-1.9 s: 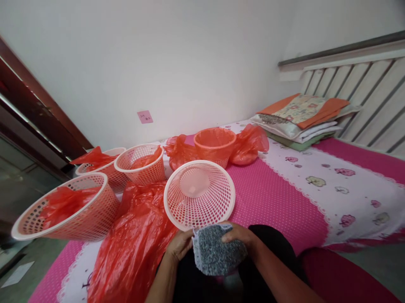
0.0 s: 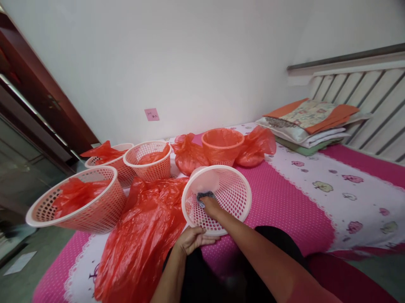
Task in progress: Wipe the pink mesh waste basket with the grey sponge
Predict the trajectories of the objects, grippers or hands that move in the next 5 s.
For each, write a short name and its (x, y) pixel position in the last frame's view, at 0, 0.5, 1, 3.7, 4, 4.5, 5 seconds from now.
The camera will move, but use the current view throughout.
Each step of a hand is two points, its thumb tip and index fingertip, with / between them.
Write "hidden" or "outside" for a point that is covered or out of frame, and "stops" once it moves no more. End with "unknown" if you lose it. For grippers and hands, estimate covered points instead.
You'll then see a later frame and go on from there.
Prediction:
grey sponge: hidden hidden (209, 215) (213, 237) (214, 211) (220, 199) (217, 198)
left hand: (206, 231)/(213, 223) (207, 231)/(212, 225) (207, 231)/(211, 231) (203, 229)/(206, 229) (208, 229)/(211, 228) stops

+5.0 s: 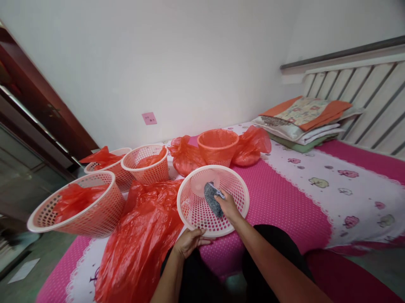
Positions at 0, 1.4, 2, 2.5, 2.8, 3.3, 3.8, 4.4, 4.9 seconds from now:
grey sponge: (213, 199) (204, 196) (204, 199) (206, 205) (206, 208) (206, 218) (204, 222) (206, 229) (238, 215)
left hand: (206, 229)/(209, 228) (206, 230)/(209, 226) (207, 231)/(210, 227) (207, 233)/(210, 228) (207, 232)/(210, 227) (205, 239)/(208, 229) (206, 240)/(207, 228) (206, 241)/(207, 227) (205, 231)/(208, 227)
right hand: (214, 195)/(212, 190) (200, 205)/(201, 200) (201, 209)/(202, 204) (210, 217)/(202, 208) (212, 222)/(202, 211) (212, 234)/(202, 218) (207, 240)/(201, 223) (209, 232)/(199, 223) (246, 203)/(239, 205)

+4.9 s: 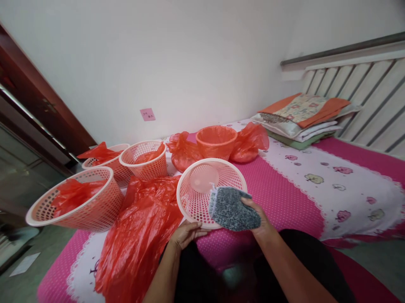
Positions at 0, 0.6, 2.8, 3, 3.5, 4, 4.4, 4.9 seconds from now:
grey sponge: (234, 209) (232, 196) (214, 220) (213, 219) (206, 217) (209, 207) (212, 197) (212, 191)
right hand: (242, 198)/(235, 199) (235, 190)/(230, 188) (217, 224)/(209, 221) (218, 222)/(208, 219) (214, 210)/(207, 213) (213, 206)/(209, 201) (215, 201)/(212, 194) (219, 200)/(211, 193)

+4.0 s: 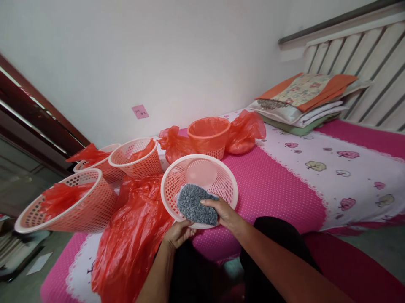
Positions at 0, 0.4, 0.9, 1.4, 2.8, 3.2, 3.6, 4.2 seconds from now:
grey sponge: (197, 205) (202, 193) (202, 187) (202, 201) (204, 191) (208, 190) (204, 188) (203, 201)
right hand: (201, 204)/(198, 198) (205, 198)/(201, 190) (210, 196)/(201, 189) (211, 208)/(202, 205) (210, 189)/(204, 188) (210, 191)/(206, 184) (213, 196)/(202, 186) (212, 214)/(199, 198)

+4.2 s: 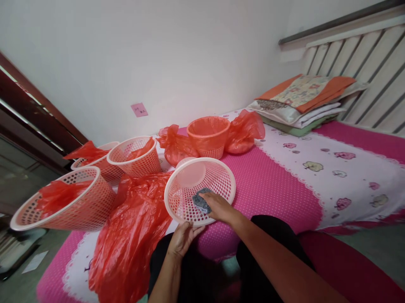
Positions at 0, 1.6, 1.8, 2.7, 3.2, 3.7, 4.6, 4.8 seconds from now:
grey sponge: (201, 199) (200, 203) (204, 198) (202, 192) (204, 201) (205, 210) (213, 193) (209, 190)
left hand: (193, 222)/(193, 221) (195, 224)/(193, 220) (195, 222)/(192, 221) (195, 221)/(195, 215) (195, 220)/(194, 216) (194, 220)/(195, 216) (188, 212)/(194, 209) (196, 218)/(196, 213)
right hand: (210, 213)/(198, 196) (206, 201)/(201, 201) (209, 194)/(204, 194) (210, 201)/(201, 196) (210, 209)/(199, 201) (210, 217)/(205, 214) (220, 188)/(214, 186) (217, 186)/(212, 184)

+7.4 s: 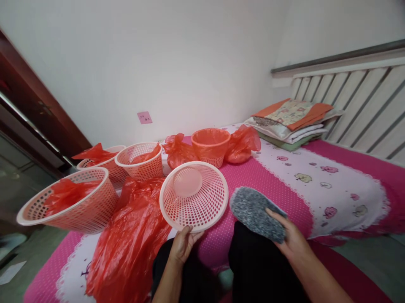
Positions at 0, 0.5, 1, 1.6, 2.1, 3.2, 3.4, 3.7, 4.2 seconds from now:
pink mesh waste basket: (194, 196) (190, 195) (190, 201) (192, 197) (202, 208) (207, 214) (205, 214) stops
grey sponge: (257, 214) (267, 219) (260, 219) (253, 204) (254, 179) (179, 175) (187, 168) (198, 164) (217, 168)
left hand: (194, 225)/(194, 220) (192, 224)/(192, 219) (186, 231)/(187, 227) (170, 210)/(165, 216) (168, 200)/(167, 193) (176, 206)/(176, 196) (174, 207)/(173, 197) (173, 207)/(172, 197) (172, 207)/(172, 201)
right hand: (263, 208)/(261, 204) (273, 216)/(271, 209) (263, 212)/(262, 207) (254, 199)/(255, 196) (251, 178)/(255, 173) (178, 190)/(168, 182) (188, 178)/(178, 170) (200, 172)/(191, 161) (224, 179)/(214, 162)

